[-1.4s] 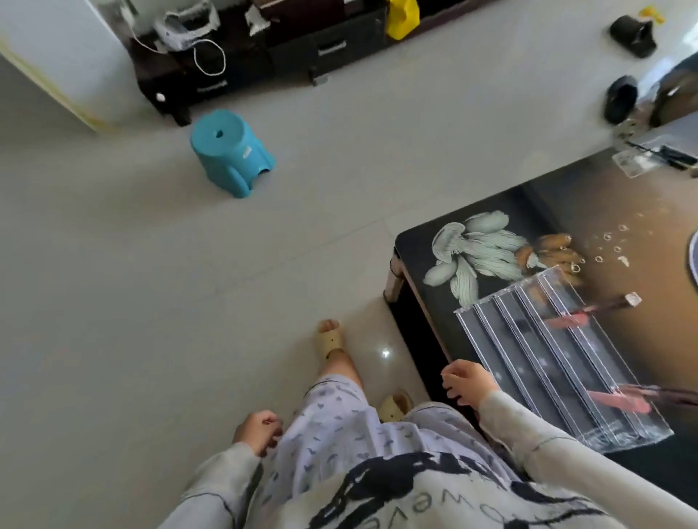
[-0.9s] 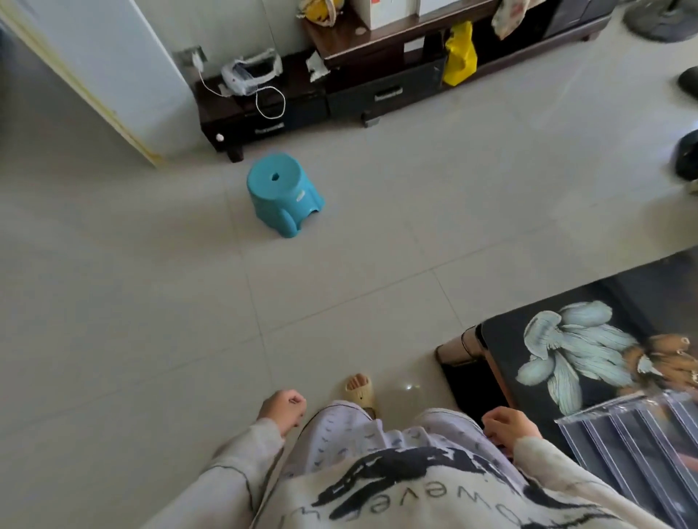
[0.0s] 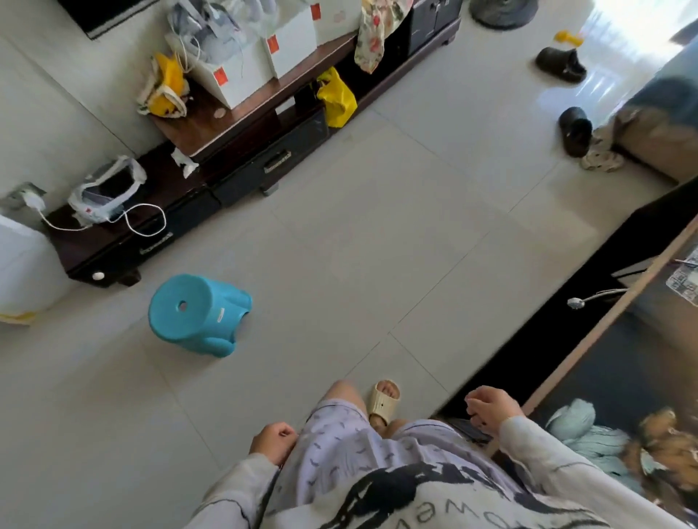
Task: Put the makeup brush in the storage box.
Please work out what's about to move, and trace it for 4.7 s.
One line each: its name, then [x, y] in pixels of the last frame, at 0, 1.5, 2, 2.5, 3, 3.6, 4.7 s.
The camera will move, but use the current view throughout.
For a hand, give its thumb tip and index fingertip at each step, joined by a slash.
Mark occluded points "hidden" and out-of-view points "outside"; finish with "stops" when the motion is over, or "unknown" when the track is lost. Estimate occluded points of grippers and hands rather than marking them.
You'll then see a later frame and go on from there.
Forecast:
black and maroon lipstick: hidden outside outside outside outside [695, 186] outside
black lipstick tube: hidden outside outside outside outside [692, 264] [542, 183]
left hand: [295, 434]/[301, 441] [519, 162]/[523, 165] [666, 149]/[674, 149] outside outside outside outside
right hand: [473, 406]/[465, 407] [632, 285]/[637, 273] [653, 264]/[665, 247] outside outside outside/[694, 266] [549, 183]/[546, 176]

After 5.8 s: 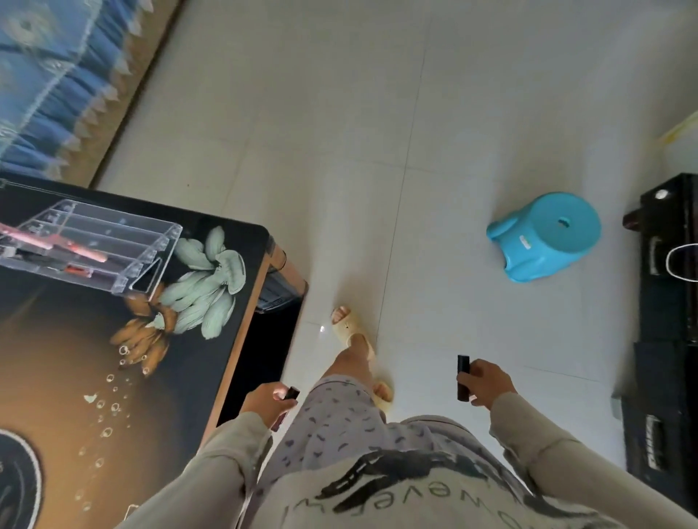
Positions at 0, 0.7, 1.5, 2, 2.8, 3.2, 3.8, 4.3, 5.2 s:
black and maroon lipstick: [286, 405] [305, 211] [291, 215] [172, 197] [188, 190] [143, 186] [82, 237] [85, 239] [91, 241]
black lipstick tube: [464, 377] [459, 224] [345, 91] [226, 75] [51, 124] [15, 142] outside [57, 228] [78, 234]
left hand: [294, 403]/[287, 395] [309, 199]/[301, 204] [291, 204]/[291, 206] [171, 194]/[161, 186] [169, 183]/[184, 196] [127, 186]/[133, 189] [71, 224]/[73, 236] [72, 226]/[79, 243] [81, 230]/[83, 244]
right hand: [459, 377]/[464, 378] [455, 221]/[461, 222] [343, 90]/[346, 94] [230, 80]/[232, 73] [61, 131]/[63, 138] [37, 154]/[28, 151] [10, 210]/[13, 222] [30, 216]/[36, 225] [70, 231]/[80, 241]

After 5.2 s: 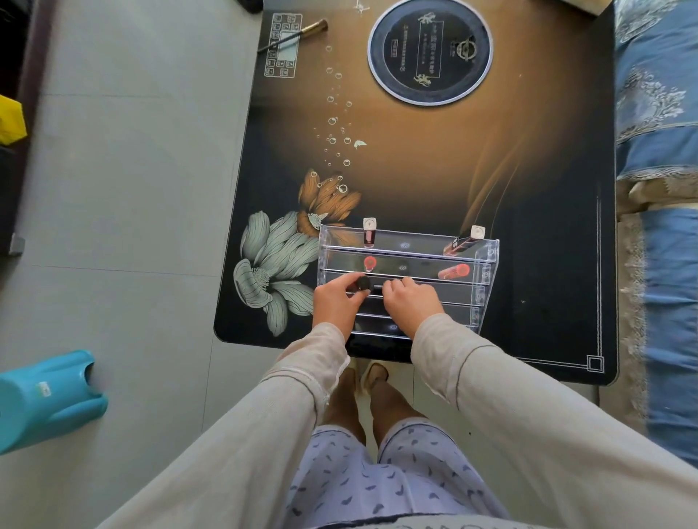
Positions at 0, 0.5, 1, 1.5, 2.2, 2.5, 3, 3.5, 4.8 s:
black lipstick tube: [378, 289] [378, 291] [379, 292] [381, 291] [421, 304] [452, 297] [448, 294] stops
left hand: [366, 291]/[364, 276] [365, 295]/[365, 280] [367, 295]/[369, 281] [368, 294]/[369, 279] [372, 296]/[374, 282] [371, 295]/[371, 280] [372, 293]/[371, 281] [372, 295]/[371, 279] [248, 400]/[256, 399]
right hand: [397, 294]/[392, 286] [398, 316]/[397, 302] [405, 322]/[402, 309] [403, 314]/[400, 300] [425, 316]/[423, 297] [445, 304]/[448, 290] [439, 302]/[441, 290] [436, 305]/[441, 288] [441, 425]/[436, 419]

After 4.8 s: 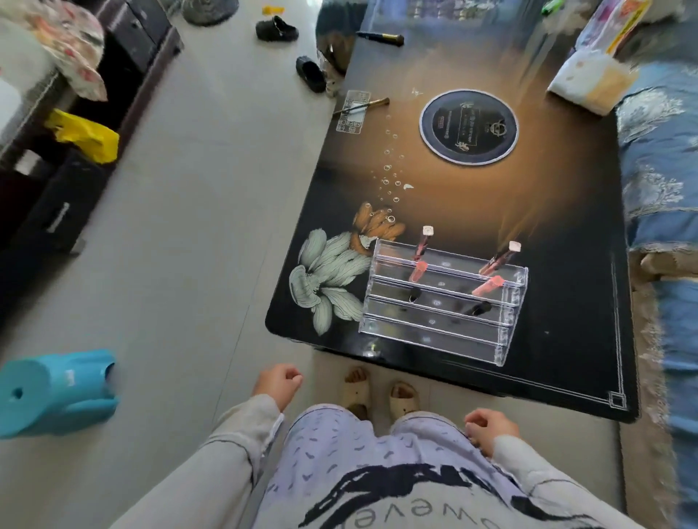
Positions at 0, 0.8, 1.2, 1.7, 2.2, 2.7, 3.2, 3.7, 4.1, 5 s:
left hand: [297, 379]/[301, 382] outside outside [73, 473]/[69, 472] [53, 358]/[47, 355] [77, 200]/[72, 193] [127, 124]/[123, 120] [191, 78]/[189, 71] [259, 44]/[257, 40] [379, 33]/[385, 30]
right hand: [471, 429]/[465, 426] [361, 377]/[355, 389] [301, 382]/[297, 390] [246, 372]/[251, 374] [201, 258]/[196, 262] [209, 219]/[211, 224] [224, 183]/[220, 184] [290, 108]/[286, 104] [299, 116]/[296, 109] [366, 94]/[371, 106]

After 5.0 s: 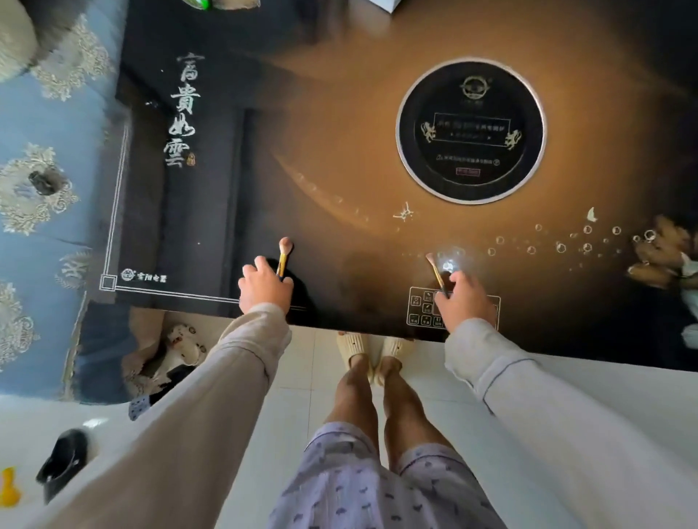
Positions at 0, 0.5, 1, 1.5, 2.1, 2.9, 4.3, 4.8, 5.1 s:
large makeup brush with gold ferrule: [281, 267] [293, 290] [317, 389] [359, 351] [524, 432] outside outside outside outside
thin makeup brush: [443, 286] [456, 315] [531, 442] outside outside outside outside outside outside
left hand: [282, 280]/[264, 270] [288, 295]/[284, 294] [310, 402]/[313, 392] [354, 354]/[353, 357] [525, 439]/[518, 429] outside outside outside outside
right hand: [440, 290]/[450, 278] [457, 320]/[462, 321] [525, 451]/[542, 463] outside outside outside outside outside outside

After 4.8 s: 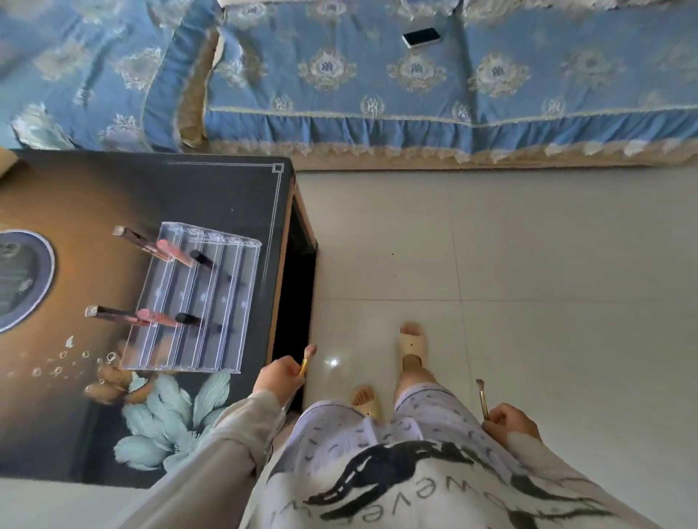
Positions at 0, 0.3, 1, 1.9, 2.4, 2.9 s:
large makeup brush with gold ferrule: [302, 372] [282, 378] [315, 407] [283, 375] [303, 375] [240, 324]
thin makeup brush: [486, 414] [455, 304] [353, 228] [228, 275] [220, 298] [223, 283]
left hand: [298, 376]/[298, 381] [283, 385]/[282, 384] [325, 411]/[318, 407] [289, 375]/[284, 374] [302, 375]/[295, 371] [238, 326]/[238, 325]
right hand: [486, 427]/[490, 427] [457, 312]/[460, 307] [357, 230]/[351, 223] [223, 259]/[219, 267] [215, 289]/[218, 293] [246, 236]/[242, 242]

